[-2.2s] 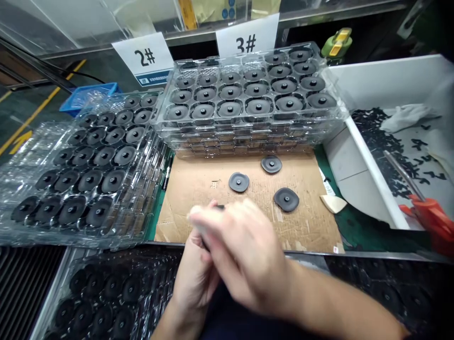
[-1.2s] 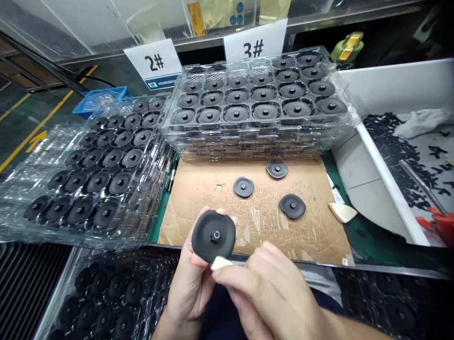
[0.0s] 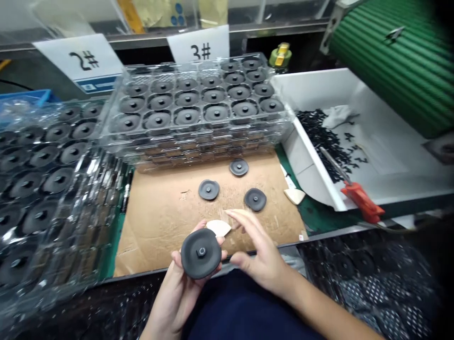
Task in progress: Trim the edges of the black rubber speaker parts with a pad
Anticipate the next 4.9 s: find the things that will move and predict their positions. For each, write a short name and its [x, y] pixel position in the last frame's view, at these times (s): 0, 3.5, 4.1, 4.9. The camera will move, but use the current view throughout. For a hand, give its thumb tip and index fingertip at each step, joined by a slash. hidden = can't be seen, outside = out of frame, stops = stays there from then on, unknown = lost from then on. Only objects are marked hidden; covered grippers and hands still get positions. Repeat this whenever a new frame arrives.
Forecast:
black rubber speaker part: [201, 253] [250, 280] [150, 259] [141, 280]
cream wedge-shaped pad: [219, 228] [219, 228] [201, 240] [160, 261]
left hand: [179, 247]/[198, 226] [243, 299]/[248, 255] [132, 269]/[152, 241] [113, 303]/[144, 249]
right hand: [227, 257]/[227, 215] [255, 255]/[239, 256] [201, 241]/[194, 234] [155, 282]/[128, 274]

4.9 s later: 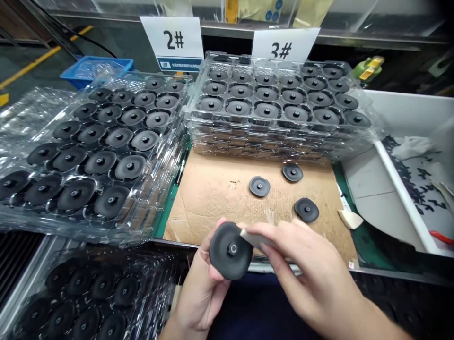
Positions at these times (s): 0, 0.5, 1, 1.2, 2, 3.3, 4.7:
black rubber speaker part: [231, 250] [262, 274] [266, 255] [267, 248] [264, 250] [243, 239] [247, 248]
cream wedge-shaped pad: [257, 239] [249, 253] [288, 236] [272, 253] [270, 261] [267, 238] [261, 270]
left hand: [219, 262]/[221, 223] [260, 268]/[252, 228] [259, 268]/[254, 225] [262, 265]/[252, 226] [259, 268]/[250, 225] [224, 240]/[232, 217] [243, 255]/[240, 227]
right hand: [261, 257]/[238, 240] [277, 255]/[250, 250] [289, 240]/[277, 225] [302, 269]/[286, 242] [300, 290]/[275, 273] [272, 235]/[261, 224] [275, 275]/[252, 257]

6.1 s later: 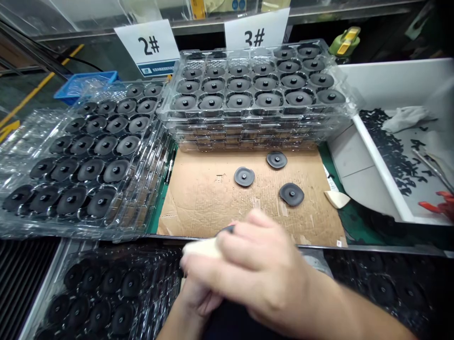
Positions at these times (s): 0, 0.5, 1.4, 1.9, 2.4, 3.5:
black rubber speaker part: hidden [225, 253] [209, 229] [213, 230] [220, 235] [226, 249]
cream wedge-shaped pad: [202, 250] [233, 230] [246, 229] [213, 241] [223, 211] [223, 220]
right hand: [234, 253]/[207, 247] [240, 231]/[213, 230] [252, 226]/[242, 220] [217, 246]/[197, 231] [252, 224]/[230, 209] [233, 230]/[209, 232]

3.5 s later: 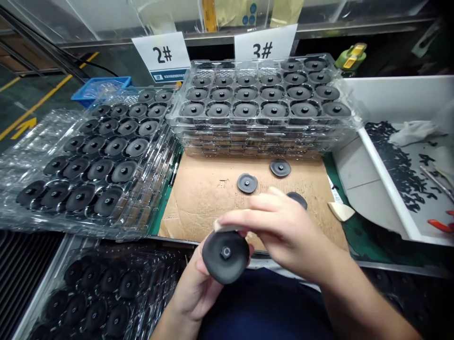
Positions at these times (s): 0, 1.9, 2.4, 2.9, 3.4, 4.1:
black rubber speaker part: [226, 255] [213, 253] [200, 242] [212, 238] [216, 264] [258, 291]
cream wedge-shaped pad: [224, 226] [191, 238] [223, 212] stops
left hand: [218, 258]/[234, 228] [202, 244]/[220, 227] [181, 235]/[208, 220] [224, 255]/[178, 215] [228, 291]/[202, 210] [272, 339]/[234, 224]
right hand: [234, 237]/[210, 238] [219, 236]/[194, 237] [230, 206]/[222, 192] [242, 229]/[236, 216] [228, 272]/[218, 251] [274, 314]/[272, 296]

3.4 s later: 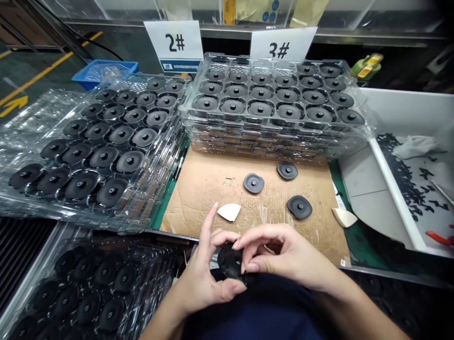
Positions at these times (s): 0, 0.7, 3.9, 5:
black rubber speaker part: [233, 264] [276, 294] [235, 241] [187, 224]
cream wedge-shaped pad: [229, 212] [229, 212] [229, 212] [182, 235]
left hand: [246, 292]/[214, 207] outside/[250, 225] [228, 248]/[232, 222] [182, 228]/[192, 209]
right hand: [246, 274]/[234, 251] [293, 318]/[290, 299] [231, 270]/[239, 214] [183, 235]/[167, 233]

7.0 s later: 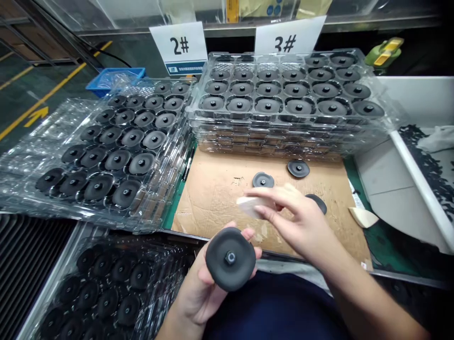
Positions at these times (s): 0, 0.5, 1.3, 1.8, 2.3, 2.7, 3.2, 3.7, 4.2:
black rubber speaker part: [231, 259] [224, 239] [232, 241] [245, 252] [254, 253] [261, 254] [272, 263] [261, 243] [241, 230]
cream wedge-shaped pad: [254, 206] [247, 218] [236, 267] [238, 220] [254, 250] [292, 225] [275, 244] [334, 238] [275, 237]
left hand: [212, 270]/[231, 225] [206, 242]/[221, 216] [234, 246]/[231, 217] [247, 253]/[240, 220] unknown
right hand: [255, 214]/[240, 206] [252, 222]/[244, 211] [243, 271]/[222, 251] [255, 258]/[233, 228] [284, 249]/[251, 247] [292, 234]/[280, 219] [308, 274]/[274, 263] [320, 250]/[314, 221] [274, 236]/[261, 226]

